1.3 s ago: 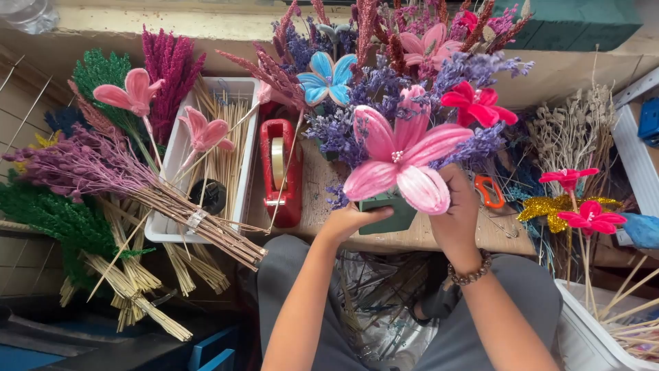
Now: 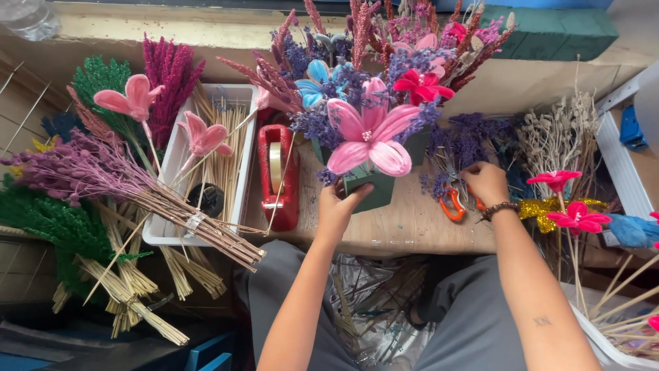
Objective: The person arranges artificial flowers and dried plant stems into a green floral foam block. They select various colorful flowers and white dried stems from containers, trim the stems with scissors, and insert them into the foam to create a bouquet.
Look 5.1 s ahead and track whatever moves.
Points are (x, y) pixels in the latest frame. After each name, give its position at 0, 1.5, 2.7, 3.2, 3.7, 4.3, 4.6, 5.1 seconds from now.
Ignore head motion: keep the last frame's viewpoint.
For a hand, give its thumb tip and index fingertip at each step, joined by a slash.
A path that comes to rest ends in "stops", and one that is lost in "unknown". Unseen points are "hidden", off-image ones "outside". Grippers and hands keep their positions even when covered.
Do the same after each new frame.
green foam block with pink lily, red flower and lavender: (371, 180) (373, 182) (400, 205) (408, 216) (394, 205) (394, 194) stops
purple lavender sprig: (474, 153) (516, 125) (495, 113) (502, 121) (542, 135) (481, 132) (479, 127) (477, 123)
left hand: (376, 190)/(357, 170) (375, 188)/(362, 173) (402, 214)/(392, 191) (408, 223)/(403, 202) (391, 211)/(383, 195) (397, 202)/(379, 186) stops
right hand: (462, 172)/(465, 171) (491, 149)/(496, 146) (463, 169)/(466, 161) (414, 183)/(421, 171) (503, 168)/(504, 164) (436, 165)/(441, 166) (436, 159)/(442, 163) (436, 159)/(444, 165)

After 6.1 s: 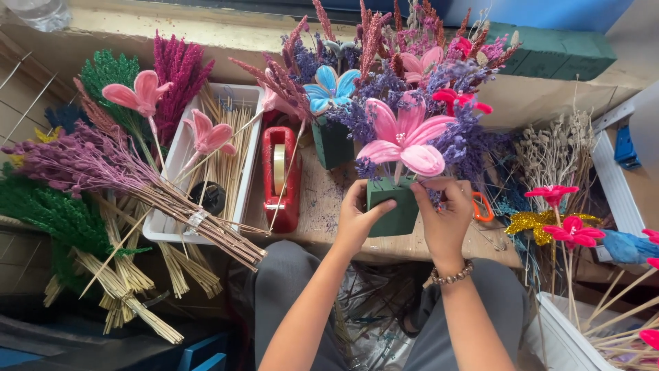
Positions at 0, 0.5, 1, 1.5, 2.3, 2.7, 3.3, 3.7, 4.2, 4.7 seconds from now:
green foam block with pink lily, red flower and lavender: (393, 196) (395, 197) (409, 224) (404, 228) (391, 225) (381, 210) (382, 215) (382, 240) (374, 247) (389, 243)
pink and rust bouquet in foam block: (430, 64) (430, 64) (430, 64) (430, 64) (430, 64) (430, 64) (430, 64) (430, 64) (426, 80) (483, 112)
left hand: (397, 205)/(382, 186) (397, 206)/(382, 190) (408, 230)/(403, 210) (403, 232)/(399, 210) (389, 228)/(385, 206) (377, 212)/(370, 194) (386, 217)/(375, 204) (387, 242)/(374, 233) (371, 249)/(363, 239) (386, 246)/(379, 234)
right hand: (413, 183)/(425, 184) (413, 189)/(421, 189) (425, 195)/(416, 188) (408, 205)/(406, 200) (431, 190)/(431, 185) (410, 200)/(410, 192) (462, 195)/(455, 181) (420, 205)/(422, 196) (412, 150)/(419, 130) (474, 171)/(469, 152)

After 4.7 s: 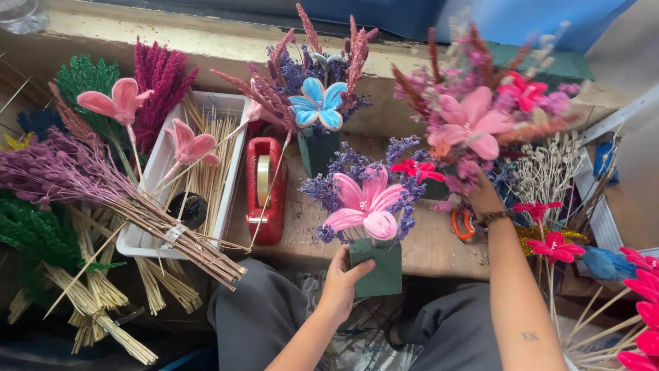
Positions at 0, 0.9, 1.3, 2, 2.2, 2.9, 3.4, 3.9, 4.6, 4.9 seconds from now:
green foam block with pink lily, red flower and lavender: (376, 258) (373, 244) (379, 246) (370, 245) stops
left hand: (372, 261)/(365, 247) (378, 247)/(365, 234) (383, 242)/(366, 236) (339, 301)/(326, 271) (318, 351)/(294, 309) (301, 362)/(259, 326) (311, 358)/(263, 315) (330, 306)/(303, 269) (335, 302)/(320, 277) (335, 303)/(321, 277)
right hand: (461, 183)/(456, 164) (462, 195)/(472, 171) (465, 213)/(474, 194) (439, 302)/(462, 271) (437, 338)/(478, 300) (506, 268)/(521, 254) (514, 297)/(513, 284) (464, 297)/(475, 272) (549, 257)/(572, 256) (559, 254)/(560, 256)

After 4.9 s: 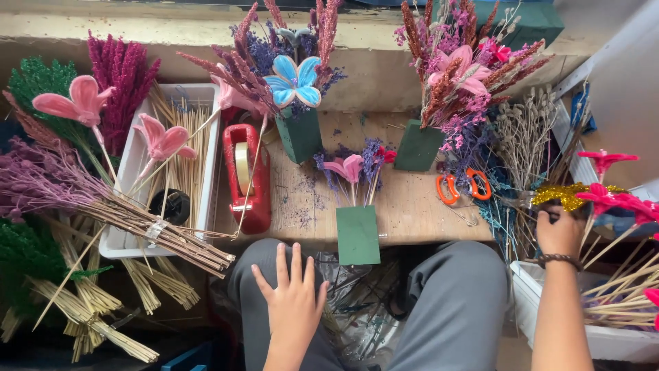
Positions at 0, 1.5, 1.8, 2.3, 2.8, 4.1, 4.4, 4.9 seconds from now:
bunch of white dried stems: (525, 144) (573, 117) (516, 127) (515, 136) (515, 136) (515, 136) (515, 136) (505, 137)
left hand: (327, 282)/(310, 259) (332, 280)/(316, 258) (333, 280)/(317, 258) (336, 281)/(321, 258) (339, 282)/(323, 259) stops
right hand: (543, 210)/(544, 212) (568, 139)/(587, 145) (527, 151)/(545, 141) (525, 238)/(522, 227) (489, 153)/(471, 140) (577, 253)/(580, 240) (552, 231)/(551, 225) (494, 174)/(523, 156)

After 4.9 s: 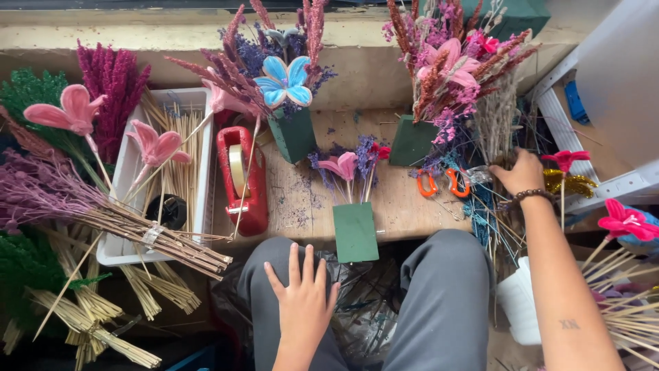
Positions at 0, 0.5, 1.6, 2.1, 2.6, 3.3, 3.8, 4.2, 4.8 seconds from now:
right hand: (489, 166)/(517, 147) (493, 165)/(508, 142) (464, 182)/(457, 173) (457, 175)/(453, 174) (398, 188)/(390, 180) (387, 184)/(391, 174) (390, 189)/(402, 191) (387, 180)/(397, 188) (385, 193)/(385, 175)

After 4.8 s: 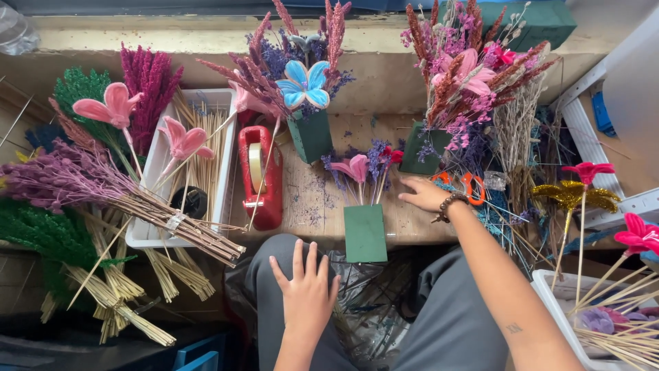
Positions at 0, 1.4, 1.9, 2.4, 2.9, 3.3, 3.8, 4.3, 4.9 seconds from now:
green foam block with pink lily, red flower and lavender: (364, 221) (351, 229) (354, 232) (355, 236) (344, 264) (330, 262) (328, 248) (355, 211) (360, 217)
small purple dried sprig: hidden hidden hidden hidden hidden (378, 160) (388, 158) (579, 180) hidden
left hand: (339, 277)/(325, 259) (373, 246)/(326, 214) (374, 252)/(336, 221) (376, 258)/(346, 223) (359, 296)/(327, 248) (347, 288)/(312, 249) (352, 269)/(312, 239) (374, 230)/(347, 202) (355, 206)/(357, 191)
right hand: (398, 195)/(400, 178) (393, 171)/(398, 167) (417, 154)/(417, 138) (397, 169)/(394, 157) (407, 158)/(400, 152) (394, 168)/(382, 152) (390, 173)/(384, 163) (588, 196)/(576, 182) (494, 158)/(538, 141)

